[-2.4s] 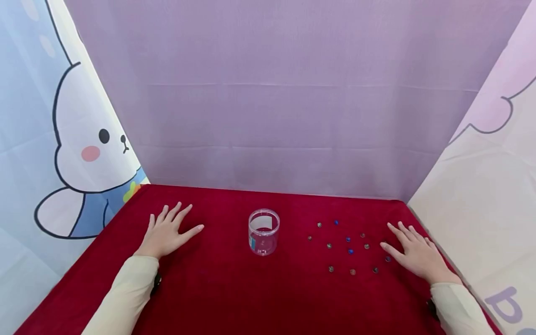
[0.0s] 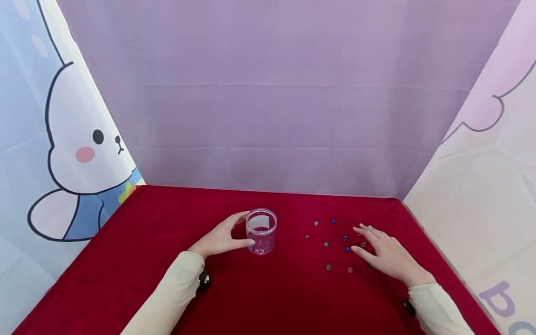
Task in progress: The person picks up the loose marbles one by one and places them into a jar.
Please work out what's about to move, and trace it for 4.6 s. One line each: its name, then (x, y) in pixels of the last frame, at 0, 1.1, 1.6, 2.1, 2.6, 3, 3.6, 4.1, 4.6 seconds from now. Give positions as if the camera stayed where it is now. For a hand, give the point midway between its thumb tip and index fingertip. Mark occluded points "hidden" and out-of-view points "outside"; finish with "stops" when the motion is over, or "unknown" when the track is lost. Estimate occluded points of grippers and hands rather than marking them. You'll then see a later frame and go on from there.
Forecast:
dark green glass marble: (328, 267) (328, 267) (328, 267) (328, 267) (328, 267) (328, 267) (327, 265) (321, 259) (316, 251)
left hand: (249, 227) (261, 229) stops
right hand: (353, 240) (341, 250) (335, 258) (329, 266) (326, 270) (326, 270) (325, 268) (320, 262) (315, 255)

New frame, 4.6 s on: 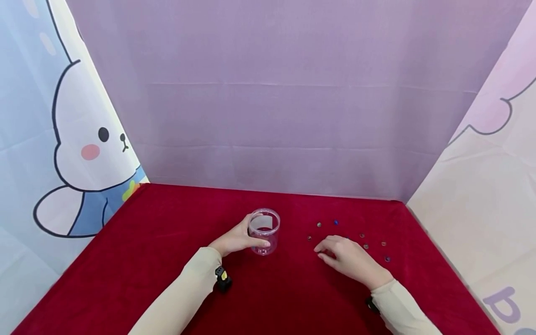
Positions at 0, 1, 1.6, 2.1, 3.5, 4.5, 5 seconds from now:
dark green glass marble: (318, 252) (300, 234) (289, 225) (282, 223) (276, 219) hidden hidden
right hand: (317, 256) (298, 237) (286, 228) (279, 225) (275, 223) (297, 230) (310, 235)

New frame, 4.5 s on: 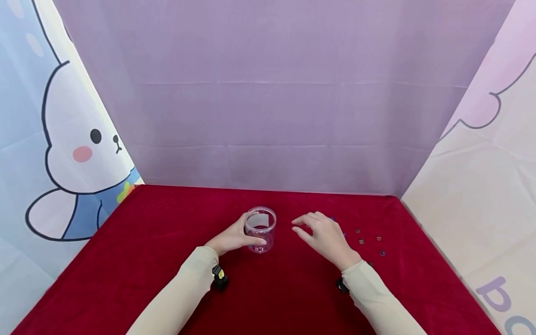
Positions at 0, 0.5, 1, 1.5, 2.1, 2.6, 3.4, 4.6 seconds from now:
reddish brown glass marble: hidden hidden (348, 267) (348, 267) (348, 267) (348, 267) (348, 266) (336, 257)
right hand: (292, 228) (305, 232) (323, 237) (335, 242) (340, 253) (343, 263) (345, 271) (334, 261)

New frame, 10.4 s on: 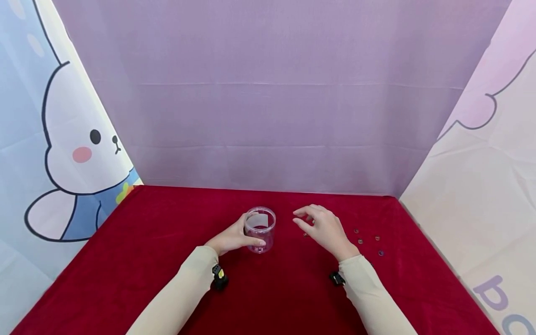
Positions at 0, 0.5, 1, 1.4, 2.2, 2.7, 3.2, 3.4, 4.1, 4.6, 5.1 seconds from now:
dark green glass marble: (369, 265) (369, 265) (369, 265) (369, 265) (369, 265) (369, 265) (369, 265) (368, 263) (367, 259) (363, 253) (354, 246)
right hand: (293, 219) (313, 221) (331, 228) (346, 236) (358, 251) (363, 261) (366, 266) (366, 267) (364, 263) (361, 257) (352, 249)

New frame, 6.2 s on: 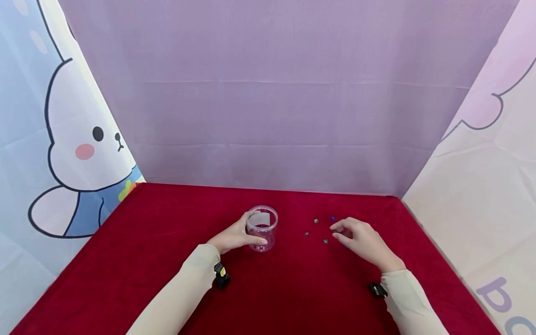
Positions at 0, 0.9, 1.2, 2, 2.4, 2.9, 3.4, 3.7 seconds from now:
dark green glass marble: (333, 232) (314, 220) (306, 218) (289, 216) (280, 216) (273, 216) (270, 217) hidden
right hand: (332, 235) (312, 223) (303, 221) (285, 219) (277, 219) (270, 219) stops

